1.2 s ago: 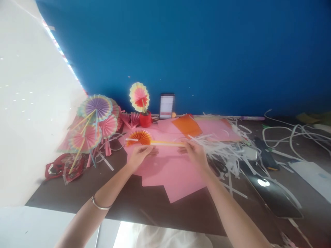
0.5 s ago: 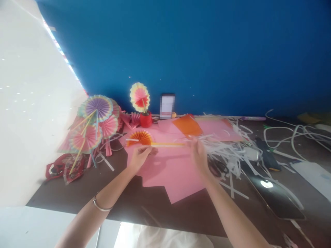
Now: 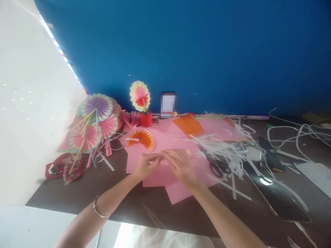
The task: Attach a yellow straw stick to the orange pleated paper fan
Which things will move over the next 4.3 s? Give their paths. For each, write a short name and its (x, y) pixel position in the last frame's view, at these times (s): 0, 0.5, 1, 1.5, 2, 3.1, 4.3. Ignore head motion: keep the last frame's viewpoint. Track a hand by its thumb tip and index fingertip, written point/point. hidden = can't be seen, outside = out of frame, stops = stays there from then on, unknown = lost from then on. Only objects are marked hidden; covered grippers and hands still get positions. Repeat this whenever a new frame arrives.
yellow straw stick: (171, 154) (168, 152) (167, 155) (165, 141) (169, 146) (161, 154) (161, 157)
white tape backing strip: hidden (175, 149) (185, 143) (193, 138) (197, 141) hidden hidden
left hand: (162, 158)/(166, 155) (161, 160)/(163, 166) (161, 159)/(166, 160) (150, 145)/(154, 145) (153, 148)/(156, 149) (161, 154)/(165, 155) (159, 151)/(162, 153)
right hand: (167, 159)/(161, 154) (168, 161)/(159, 156) (168, 155)/(163, 155) (203, 139)/(201, 139) (207, 139)/(209, 129) (168, 157)/(163, 156) (165, 155)/(159, 154)

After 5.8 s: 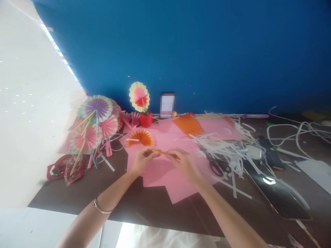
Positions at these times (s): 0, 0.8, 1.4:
left hand: (158, 154)/(158, 151) (158, 151)/(157, 151) (162, 154)/(161, 157)

